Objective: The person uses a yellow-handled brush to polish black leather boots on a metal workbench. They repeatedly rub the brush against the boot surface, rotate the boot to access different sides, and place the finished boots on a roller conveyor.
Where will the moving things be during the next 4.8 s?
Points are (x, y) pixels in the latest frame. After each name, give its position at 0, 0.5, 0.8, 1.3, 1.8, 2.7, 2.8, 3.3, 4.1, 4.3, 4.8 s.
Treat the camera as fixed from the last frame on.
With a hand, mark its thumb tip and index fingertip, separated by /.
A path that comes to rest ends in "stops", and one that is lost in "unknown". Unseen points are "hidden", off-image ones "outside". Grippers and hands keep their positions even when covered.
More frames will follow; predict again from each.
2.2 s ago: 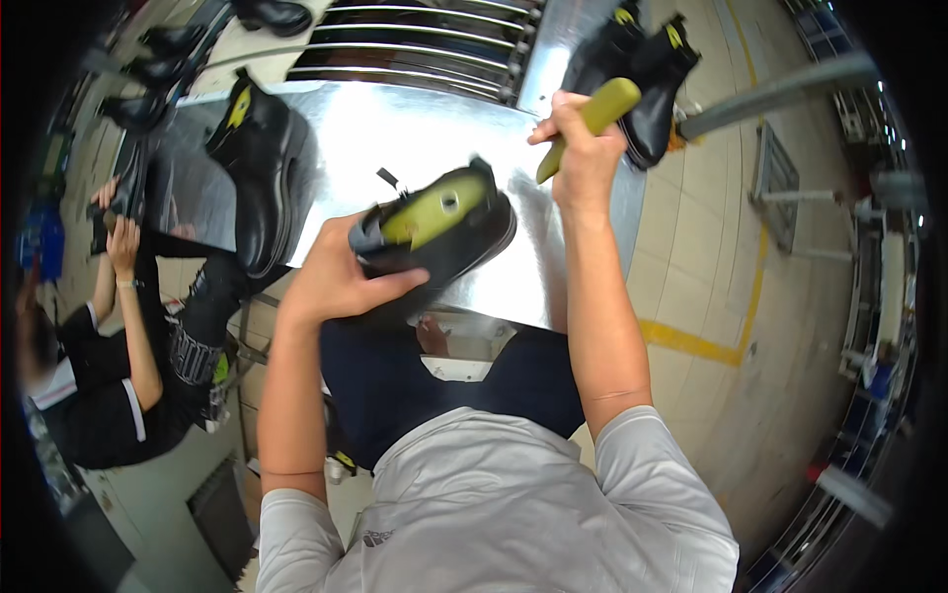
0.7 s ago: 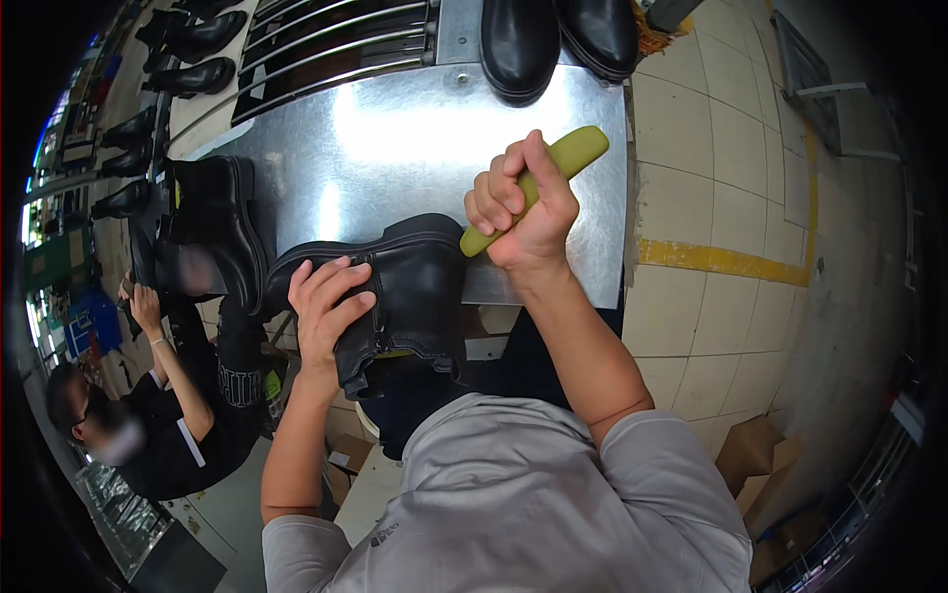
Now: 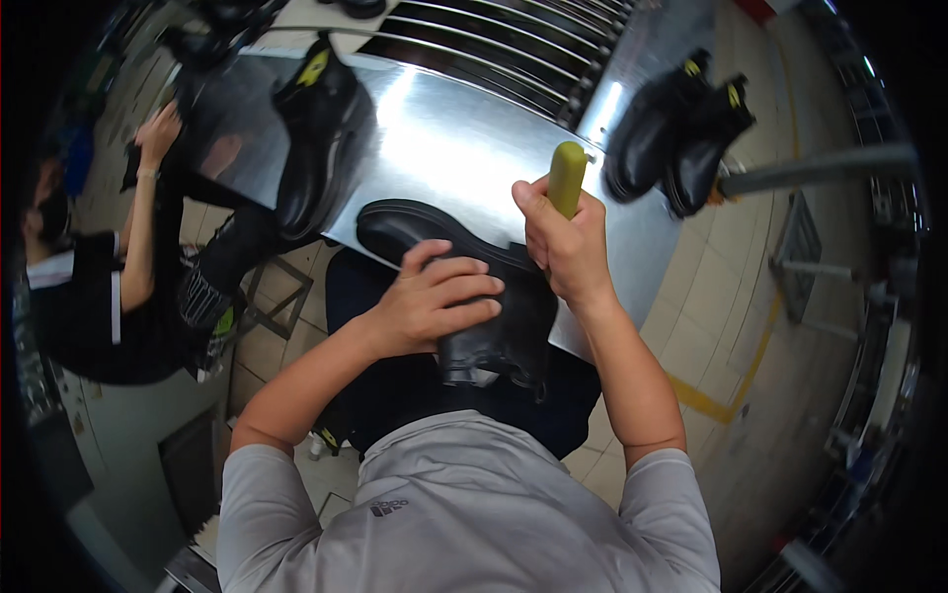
yellow-green stick tool: (563, 196) (427, 147) (377, 133) outside (650, 304) (589, 217) (584, 215) (567, 209) (582, 167) (577, 144) (588, 164)
black leather boot: (471, 289) (432, 279) (435, 279) (422, 241) (495, 227) (495, 227) (495, 227) (447, 235) (446, 258) (451, 261) (419, 251)
left hand: (471, 329)/(494, 306) (480, 325)/(509, 309) (484, 324)/(512, 312) (498, 249)/(483, 212) (488, 300)/(466, 258) (433, 214)/(432, 188) (412, 179)/(438, 178) (489, 202)/(507, 164) (491, 210)/(513, 165) (492, 207)/(511, 164) (373, 327)/(357, 275)
right hand: (518, 186)/(523, 209) (386, 134)/(403, 149) (337, 127)/(363, 139) outside (656, 268)/(638, 269) (598, 181)/(583, 180) (591, 178)/(578, 181) (576, 170)/(566, 182) (588, 127)/(582, 148) (574, 107)/(570, 127) (588, 126)/(579, 140)

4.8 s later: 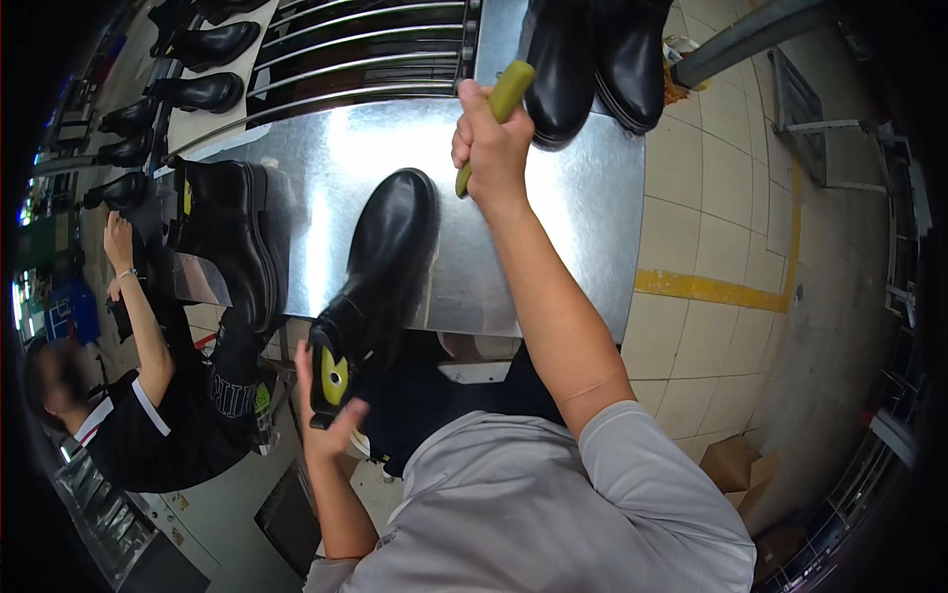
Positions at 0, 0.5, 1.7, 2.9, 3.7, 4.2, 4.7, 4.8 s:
yellow-green stick tool: (492, 125) (503, 176) (469, 110) (490, 124) (510, 103) (499, 136) (480, 137) (472, 135)
black leather boot: (376, 285) (343, 262) (343, 262) outside hidden hidden hidden hidden
left hand: (355, 384)/(322, 342) (330, 351)/(323, 330) (306, 334)/(250, 327) outside outside outside (233, 223)/(219, 212) (244, 221)/(233, 212)
right hand: (467, 84)/(470, 103) (494, 128)/(489, 129) (424, 92)/(427, 94) (454, 87)/(461, 94) (466, 70)/(458, 72) (468, 106)/(462, 101) (442, 109)/(438, 111) (438, 107)/(435, 111)

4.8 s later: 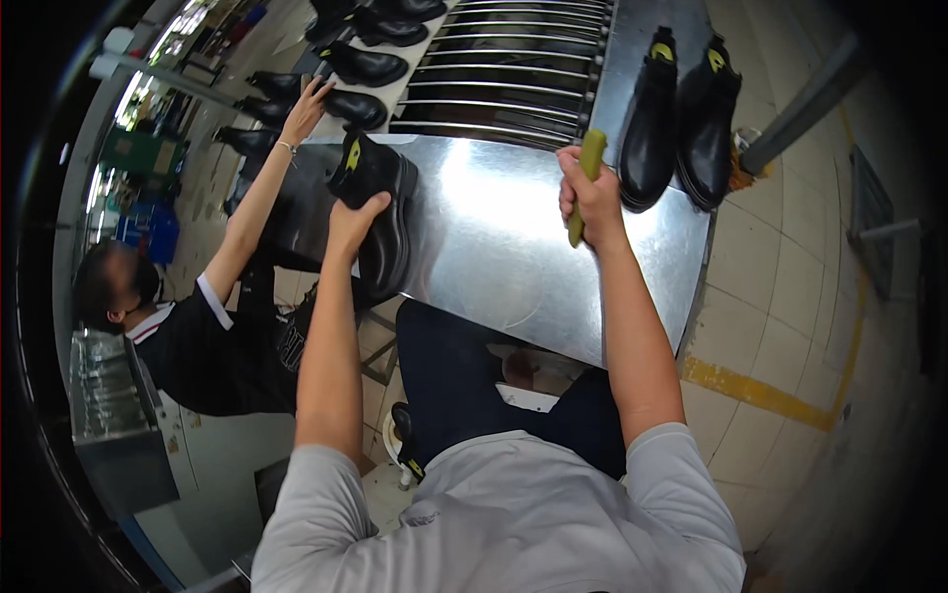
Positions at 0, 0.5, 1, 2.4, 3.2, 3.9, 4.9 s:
yellow-green stick tool: (585, 185) (637, 193) (595, 177) (568, 165) (581, 199) (554, 234) (568, 194)
black leather boot: (376, 208) (526, 284) (519, 283) (526, 284) (521, 278) (532, 279) (530, 277)
left hand: (389, 196)/(379, 188) (529, 288)/(520, 267) (520, 287)/(516, 262) (523, 296)/(520, 259) (512, 289)/(518, 265) (527, 298)/(531, 267) (521, 294)/(527, 263)
right hand: (566, 158)/(562, 161) (624, 162)/(607, 148) (586, 140)/(571, 161) (534, 146)/(559, 134) (589, 154)/(575, 181) (558, 224)/(554, 231) (546, 164)/(558, 165)

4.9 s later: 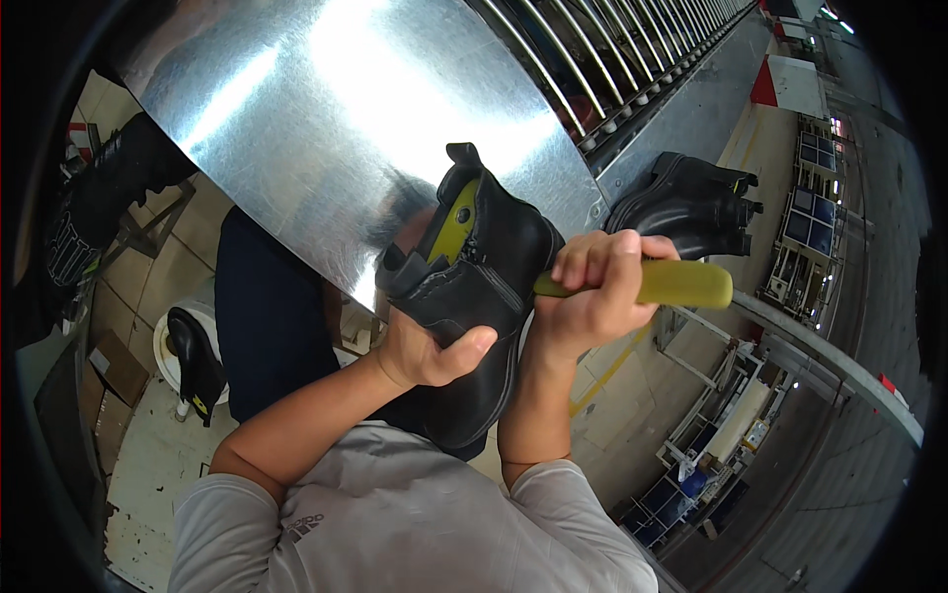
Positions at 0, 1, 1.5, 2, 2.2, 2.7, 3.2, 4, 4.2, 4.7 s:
yellow-green stick tool: (634, 283) (642, 234) (648, 289) (632, 276) (612, 280) (584, 266) (552, 287) (574, 277) (594, 262) (590, 244)
black leather boot: (477, 289) (479, 295) (482, 300) (490, 292) (493, 265) (445, 271) (430, 267) (427, 281) (417, 288) (428, 270)
left hand: (486, 335)/(490, 277) (481, 313)/(481, 280) (486, 324)/(484, 292) (481, 318)/(485, 286) (453, 295)/(504, 230) (415, 310)/(441, 224) (410, 301)/(431, 227) (409, 335)/(410, 267) (399, 331)/(402, 262) (421, 308)/(414, 250)
right hand: (636, 227)/(639, 233) (650, 197)/(658, 202) (679, 266)/(664, 249) (667, 250)/(657, 218) (641, 250)/(631, 219) (613, 236)/(597, 219) (585, 252)/(561, 248) (605, 247)/(582, 254) (594, 244)/(572, 246) (608, 214)/(580, 221)

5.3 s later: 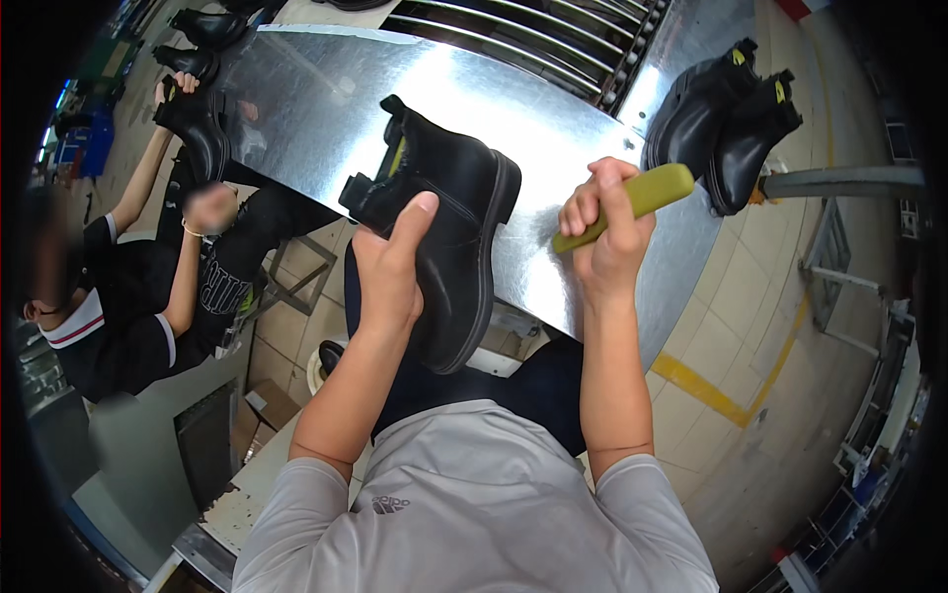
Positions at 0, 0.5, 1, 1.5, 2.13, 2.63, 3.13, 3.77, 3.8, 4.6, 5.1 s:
yellow-green stick tool: (624, 206) (606, 173) (560, 135) (546, 143) (527, 165) (459, 247) (580, 143) (516, 82) (517, 78) (522, 92) (562, 272)
black leather boot: (441, 222) (448, 228) (434, 227) (437, 228) (433, 229) (432, 226) (440, 230) (440, 224) (442, 225) (442, 227) (455, 238)
left hand: (430, 202)/(428, 185) (457, 223)/(455, 192) (416, 221)/(432, 208) (425, 223)/(442, 217) (430, 223)/(444, 224) (432, 218)/(444, 213) (425, 218)/(444, 217) (434, 223)/(444, 214) (436, 225)/(445, 217) (424, 218)/(439, 218) (424, 212)/(440, 221)
right hand: (612, 171)/(598, 169) (666, 144)/(596, 125) (632, 97)/(545, 103) (602, 102)/(523, 119) (578, 138)/(509, 160) (418, 269)/(448, 223) (579, 92)/(571, 79) (483, 71)/(489, 73) (482, 65)/(489, 67) (503, 53)/(494, 91) (575, 231)/(535, 253)

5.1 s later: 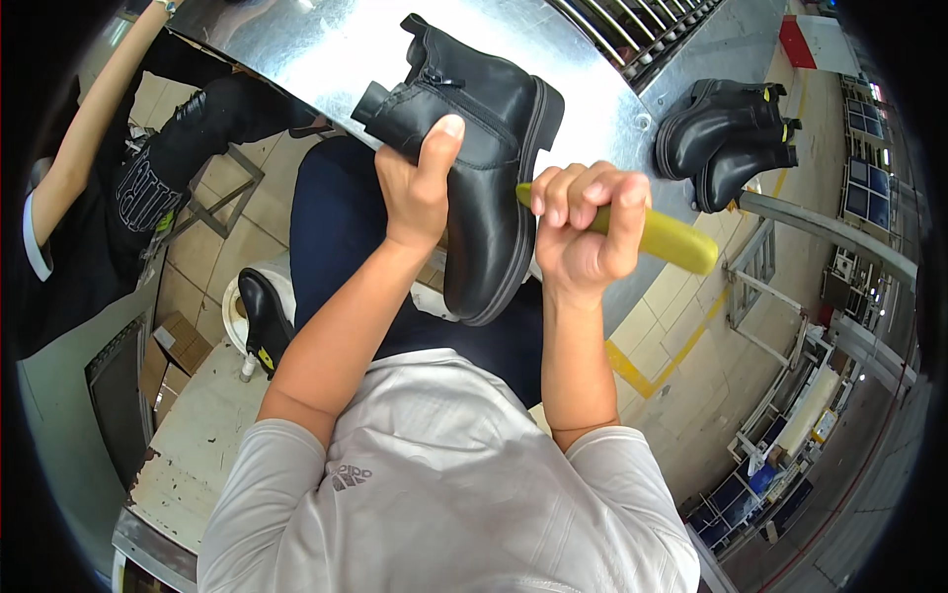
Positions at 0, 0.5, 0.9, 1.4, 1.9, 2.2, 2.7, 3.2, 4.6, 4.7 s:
yellow-green stick tool: (618, 225) (547, 385) (641, 291) (619, 208) (626, 202) (625, 186) (545, 65) outside (640, 259) (636, 264)
black leather boot: (474, 160) (486, 151) (519, 166) (509, 156) (493, 182) (492, 187) (472, 189) (460, 174) (488, 164) (480, 160)
left hand: (449, 122)/(457, 138) (490, 98)/(490, 102) (470, 178)/(534, 136) (478, 182)/(518, 111) (466, 214)/(478, 171) (470, 240)/(477, 184) (476, 268)/(502, 238) (470, 261)/(511, 248) (448, 3)/(489, 28) outside/(485, 24)
right hand: (642, 190)/(591, 199) (505, 379)/(500, 342) (653, 265)/(635, 251) (649, 176)/(622, 185) (652, 167)/(626, 179) (629, 150)/(609, 159) (503, 50)/(517, 78) outside (655, 225)/(636, 223) (653, 232)/(635, 228)

